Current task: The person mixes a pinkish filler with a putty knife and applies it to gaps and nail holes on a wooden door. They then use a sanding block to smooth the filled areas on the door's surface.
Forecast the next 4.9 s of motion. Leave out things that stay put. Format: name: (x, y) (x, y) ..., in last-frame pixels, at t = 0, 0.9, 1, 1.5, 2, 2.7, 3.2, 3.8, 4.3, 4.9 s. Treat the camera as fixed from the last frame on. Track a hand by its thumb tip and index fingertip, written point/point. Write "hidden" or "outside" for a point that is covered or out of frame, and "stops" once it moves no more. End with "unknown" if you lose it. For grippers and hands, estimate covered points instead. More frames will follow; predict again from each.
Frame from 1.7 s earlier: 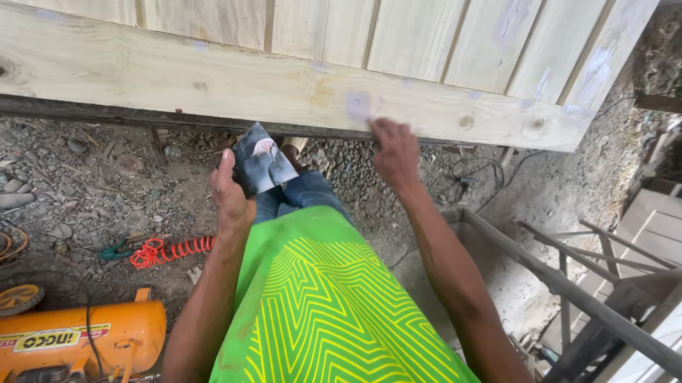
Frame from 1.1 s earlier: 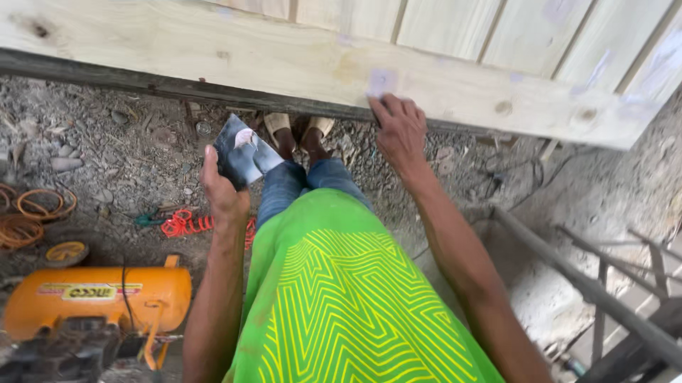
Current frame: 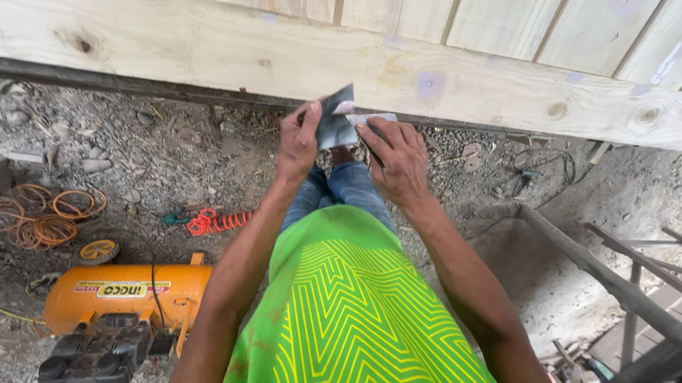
large dark steel scraper with black grip: (334, 118) (195, 73) (196, 81) (192, 151) (204, 169) (256, 144) (256, 155) (252, 149) (255, 131) (258, 137)
small light steel putty scraper: (372, 128) (372, 110) (368, 106) (359, 115) (325, 116) (406, 113) (381, 85) (387, 76) (403, 62) (438, 50)
left hand: (317, 103)/(333, 100) (146, 67)/(176, 57) (143, 74)/(171, 61) (146, 152)/(169, 134) (162, 171)/(183, 156) (218, 142)/(237, 133) (217, 144)/(238, 135) (211, 137)/(235, 126) (215, 122)/(241, 114) (216, 126)/(239, 117)
right hand: (372, 150)/(360, 126) (372, 135)/(351, 112) (369, 130)/(346, 104) (357, 139)/(337, 114) (328, 141)/(309, 117) (400, 149)/(389, 116) (372, 116)/(361, 79) (374, 104)/(366, 65) (398, 93)/(388, 60) (440, 52)/(445, 33)

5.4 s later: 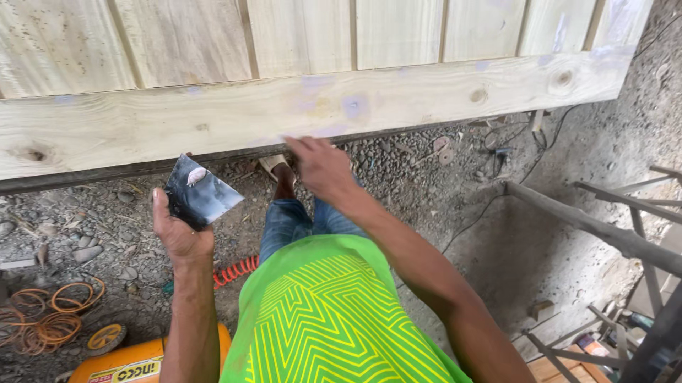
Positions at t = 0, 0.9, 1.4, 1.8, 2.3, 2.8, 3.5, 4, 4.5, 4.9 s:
large dark steel scraper with black grip: (200, 193) (331, 166) (389, 136) (439, 128) (379, 96) (326, 162) (323, 175) (301, 191) (264, 190) (283, 195)
small light steel putty scraper: (295, 152) (432, 94) (458, 124) (459, 131) (453, 125) (455, 118) (470, 123) (432, 125) (391, 133) (440, 126)
left hand: (157, 192)/(178, 177) (301, 159)/(314, 154) (374, 125)/(378, 122) (435, 115)/(435, 119) (349, 87)/(363, 86) (298, 162)/(311, 154) (294, 172)/(307, 163) (270, 189)/(283, 181) (228, 191)/(244, 180) (249, 186)/(265, 177)
right hand: (306, 161)/(287, 136) (428, 118)/(417, 97) (458, 138)/(449, 122) (454, 154)/(450, 134) (450, 147)/(440, 127) (452, 136)/(439, 124) (470, 144)/(457, 130) (431, 141)/(425, 121) (389, 154)/(374, 137) (438, 136)/(427, 124)

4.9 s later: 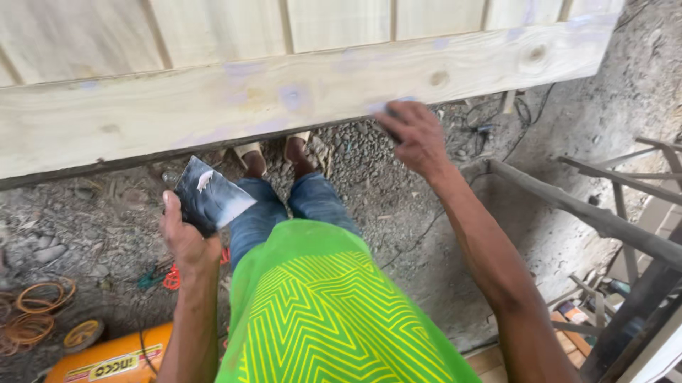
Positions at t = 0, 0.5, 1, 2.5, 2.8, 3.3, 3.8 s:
large dark steel scraper with black grip: (210, 197) (303, 139) (437, 105) (324, 153) (323, 155) (330, 158) (324, 156)
small light steel putty scraper: (394, 115) (455, 89) (467, 104) (471, 75) (477, 103) (469, 120) (459, 65)
left hand: (165, 189)/(186, 177) (272, 125)/(284, 125) (434, 90)/(435, 90) (297, 141)/(312, 134) (296, 142)/(310, 137) (304, 145)/(320, 143) (296, 141)/(312, 138)
right hand: (393, 126)/(378, 112) (448, 106)/(439, 87) (470, 124)/(470, 101) (466, 94)/(459, 77) (478, 125)/(462, 106) (473, 145)/(459, 124) (453, 75)/(468, 53)

